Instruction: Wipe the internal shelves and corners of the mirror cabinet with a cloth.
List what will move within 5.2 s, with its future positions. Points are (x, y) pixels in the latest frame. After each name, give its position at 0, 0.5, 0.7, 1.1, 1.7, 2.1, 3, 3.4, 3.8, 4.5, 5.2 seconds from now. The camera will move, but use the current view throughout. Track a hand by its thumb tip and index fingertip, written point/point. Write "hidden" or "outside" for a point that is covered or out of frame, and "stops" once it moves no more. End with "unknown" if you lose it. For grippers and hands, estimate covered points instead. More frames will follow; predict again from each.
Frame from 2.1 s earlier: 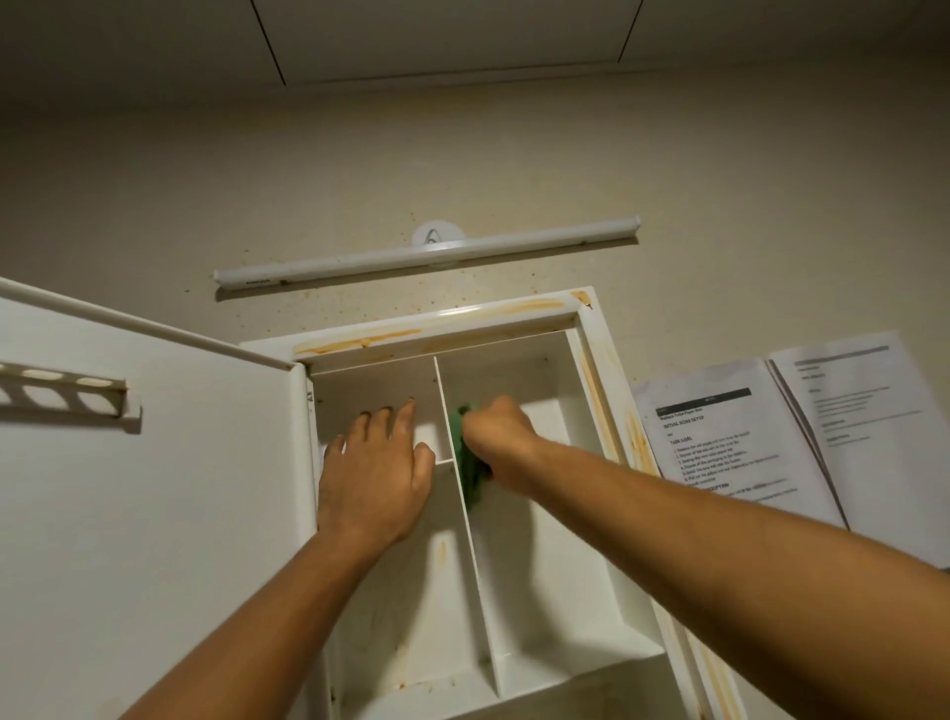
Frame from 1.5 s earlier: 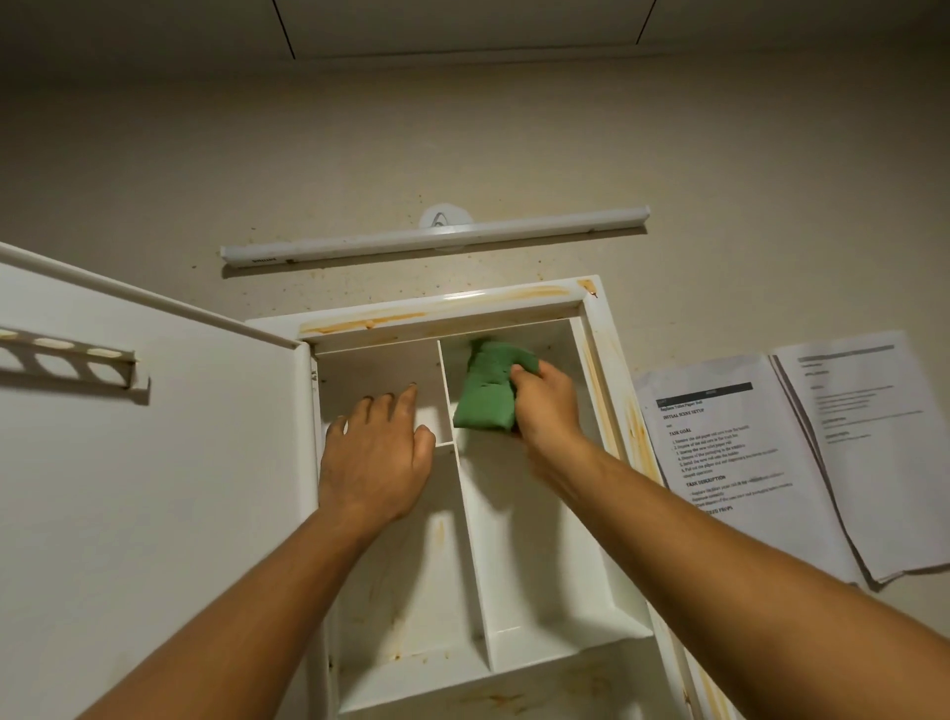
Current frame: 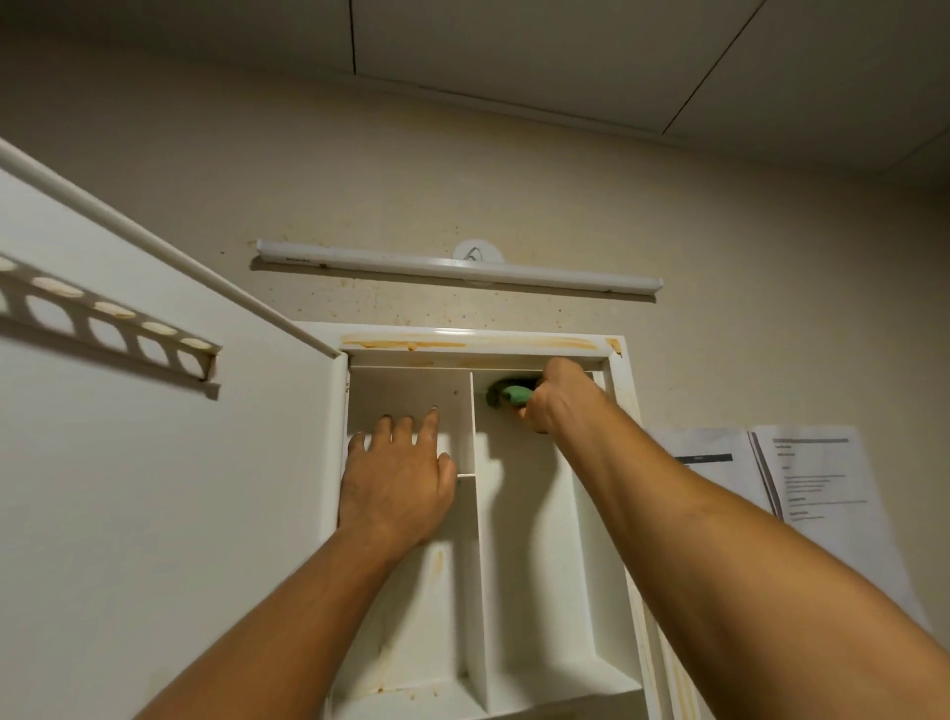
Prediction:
green cleaning cloth: (512, 393) (518, 392) (521, 392) (514, 387) (519, 411) (580, 401) (531, 470) (495, 429) (524, 417) (529, 441) (541, 567)

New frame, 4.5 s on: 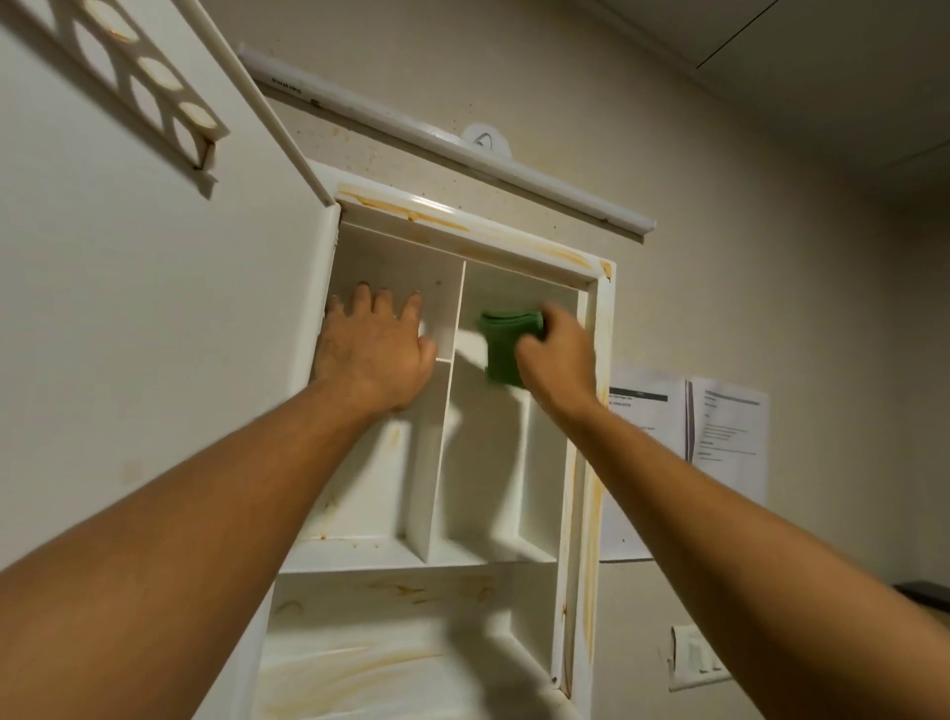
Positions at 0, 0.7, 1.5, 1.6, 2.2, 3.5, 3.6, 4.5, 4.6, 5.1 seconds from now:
green cleaning cloth: (508, 343) (487, 461) (452, 529) (471, 532) (469, 529) (363, 409) (373, 390) (340, 395) (305, 480) (318, 397)
left hand: (420, 334)/(407, 292) (420, 334)/(405, 293) (419, 335)/(405, 295) (418, 334)/(405, 293) (422, 338)/(403, 298) (307, 344)/(317, 317) (304, 343)/(319, 318) (296, 329)/(331, 321) (297, 328)/(342, 324) (300, 329)/(347, 328)
right hand: (523, 343)/(516, 329) (499, 456)/(496, 452) (480, 535)/(472, 528) (493, 527)/(494, 517) (492, 530)/(495, 519) (375, 428)/(379, 410) (372, 409)/(389, 390) (344, 463)/(319, 431) (333, 507)/(304, 489) (320, 454)/(303, 419)

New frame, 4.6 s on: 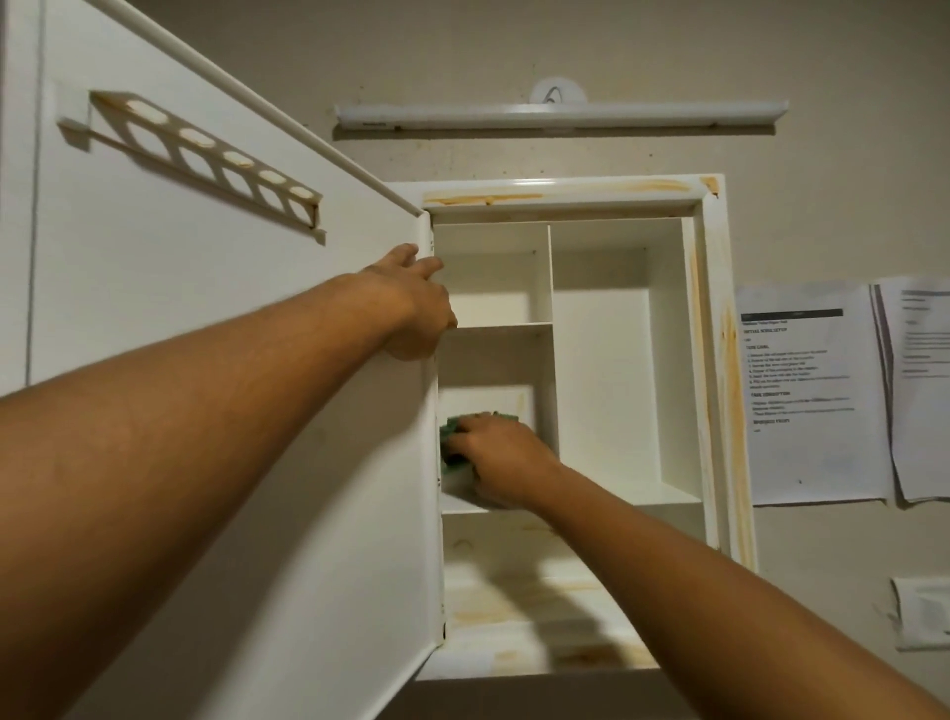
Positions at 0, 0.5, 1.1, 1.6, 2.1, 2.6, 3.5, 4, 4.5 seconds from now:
green cleaning cloth: (451, 442) (449, 375) (461, 428) (493, 342) (476, 476) (447, 409) (490, 486) (490, 484) (459, 488)
left hand: (416, 321)/(453, 310) (418, 322)/(457, 312) (418, 329)/(462, 309) (429, 331)/(467, 310) (438, 343)/(465, 313) (432, 340)/(462, 308) (434, 351)/(466, 310) (435, 359)/(471, 311) (443, 409)/(479, 299)
right hand: (477, 462)/(453, 450) (460, 420)/(441, 395) (487, 438)/(466, 420) (494, 387)/(480, 370) (491, 461)/(489, 456) (472, 445)/(445, 423) (497, 470)/(503, 473) (503, 466)/(509, 469) (481, 486)/(470, 486)

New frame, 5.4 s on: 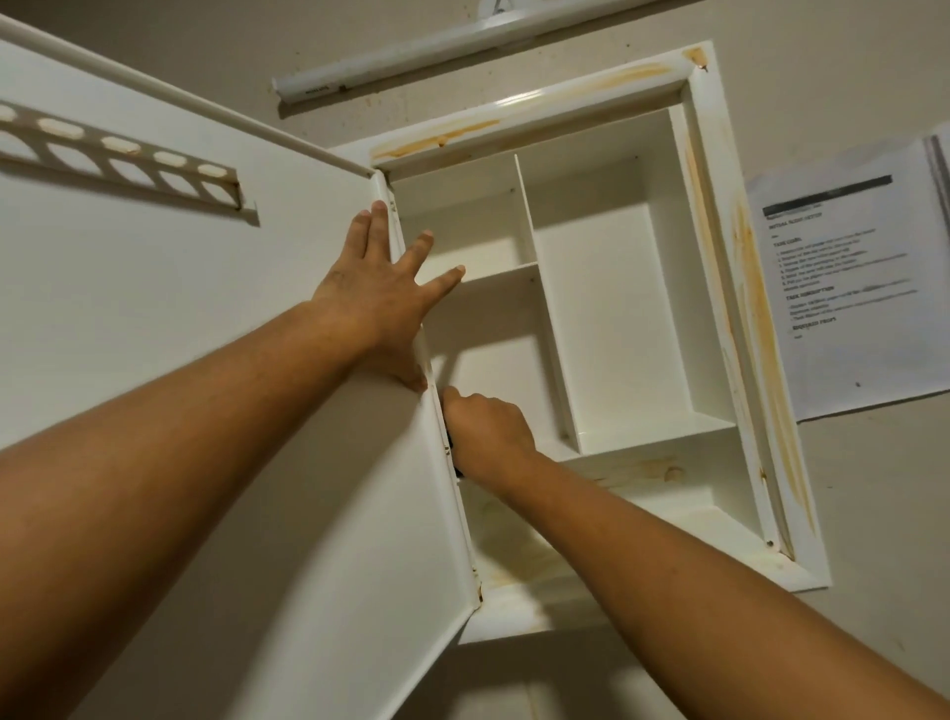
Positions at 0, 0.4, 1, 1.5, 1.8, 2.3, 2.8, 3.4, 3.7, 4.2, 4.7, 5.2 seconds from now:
green cleaning cloth: (453, 457) (458, 440) (527, 456) (521, 455) (522, 453) (478, 370) (504, 299) (524, 307) (511, 300) (518, 297) (537, 436) (538, 454)
left hand: (436, 379)/(464, 251) (437, 382)/(465, 249) (437, 381)/(459, 251) (439, 383)/(462, 253) (429, 379)/(456, 256) (415, 361)/(450, 267) (411, 354)/(449, 268) (421, 340)/(452, 261) (425, 336)/(454, 258) (424, 340)/(454, 258) (416, 336)/(454, 258) (411, 337)/(453, 263)
right hand: (467, 439)/(454, 413) (461, 450)/(448, 425) (533, 425)/(531, 428) (534, 422)/(537, 426) (528, 420)/(524, 427) (488, 374)/(481, 368) (523, 331)/(531, 320) (531, 364)/(540, 361) (516, 338)/(532, 330) (513, 354)/(527, 346) (538, 411)/(537, 405) (546, 428)/(550, 429)

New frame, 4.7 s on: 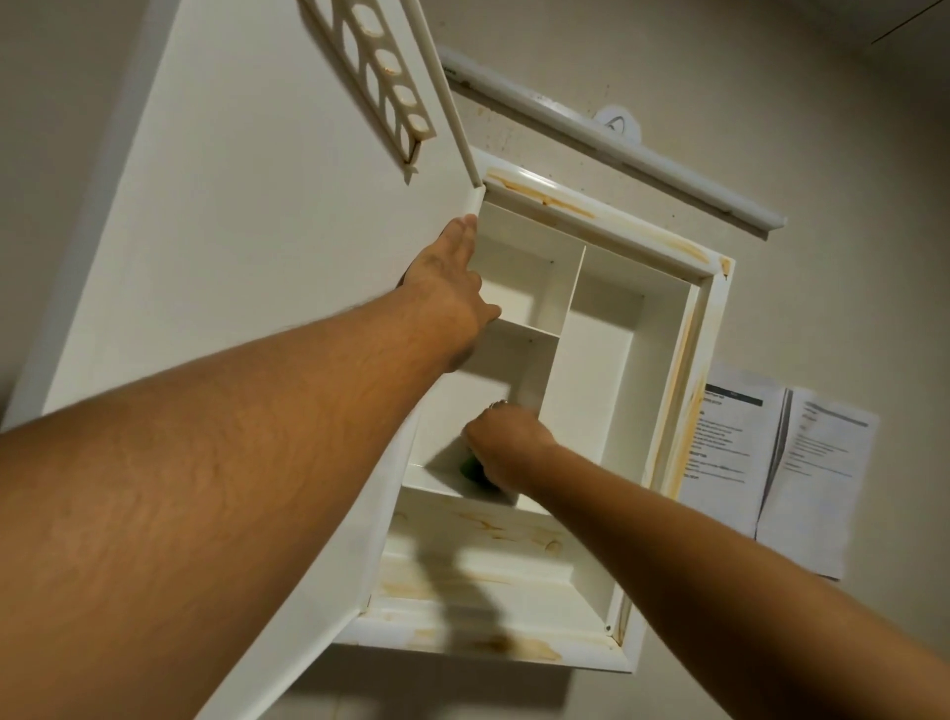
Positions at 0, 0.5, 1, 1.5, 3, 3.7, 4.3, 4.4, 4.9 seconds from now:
green cleaning cloth: (477, 471) (469, 486) (496, 492) (484, 485) (443, 464) (447, 485) (444, 366) (421, 421) (443, 327)
left hand: (435, 338)/(499, 292) (431, 337)/(496, 296) (435, 347)/(496, 295) (442, 343)/(497, 291) (445, 328)/(503, 290) (430, 341)/(503, 293) (440, 343)/(508, 224) (438, 353)/(509, 230) (443, 355)/(525, 235)
right hand: (490, 450)/(486, 444) (486, 467)/(489, 469) (499, 471)/(495, 473) (487, 461)/(474, 446) (453, 472)/(460, 478) (480, 489)/(443, 487) (440, 386)/(431, 370) (426, 434)/(414, 420) (447, 347)/(436, 341)

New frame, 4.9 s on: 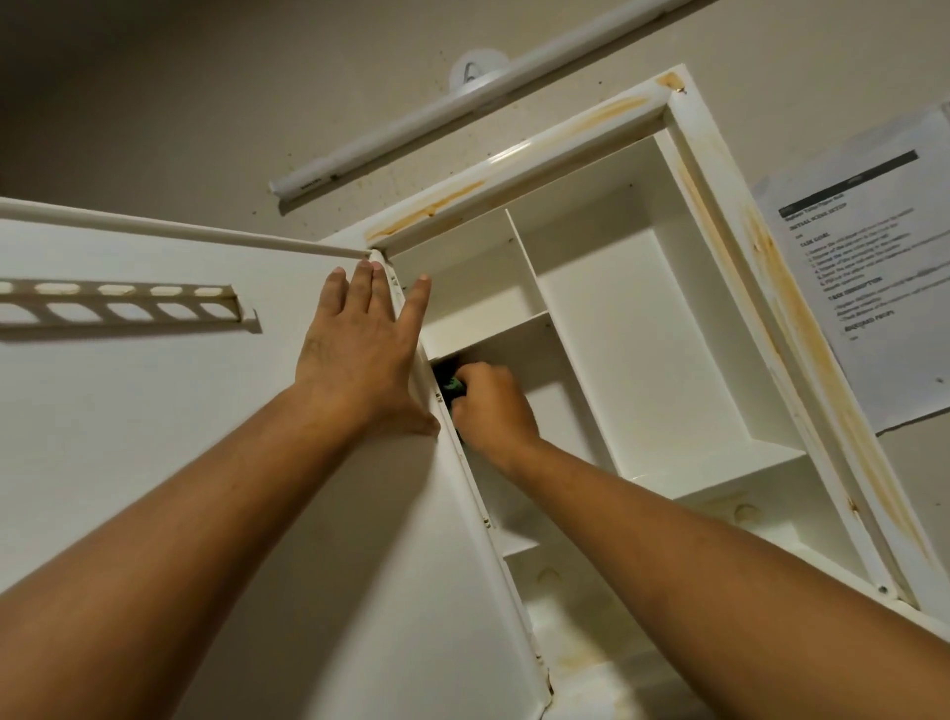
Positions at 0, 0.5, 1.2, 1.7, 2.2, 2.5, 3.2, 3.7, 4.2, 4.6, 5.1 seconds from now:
green cleaning cloth: (450, 383) (463, 401) (488, 498) (487, 501) (452, 380) (451, 373) (445, 378) (444, 377) (481, 365) (502, 357) (498, 360)
left hand: (448, 417)/(427, 261) (449, 418)/(430, 262) (447, 422)/(429, 266) (447, 424)/(428, 269) (448, 417)/(426, 266) (449, 413)/(426, 266) (446, 406)/(421, 268) (445, 405)/(420, 270) (440, 408)/(420, 271) (435, 408)/(415, 272) (433, 398)/(415, 269)
right hand: (467, 396)/(453, 400) (457, 418)/(447, 402) (510, 502)/(488, 494) (513, 508)/(495, 506) (471, 371)/(461, 355) (469, 370)/(459, 353) (453, 365)/(448, 346) (464, 378)/(451, 354) (497, 356)/(492, 331) (546, 358)/(549, 360) (506, 346)/(501, 323)

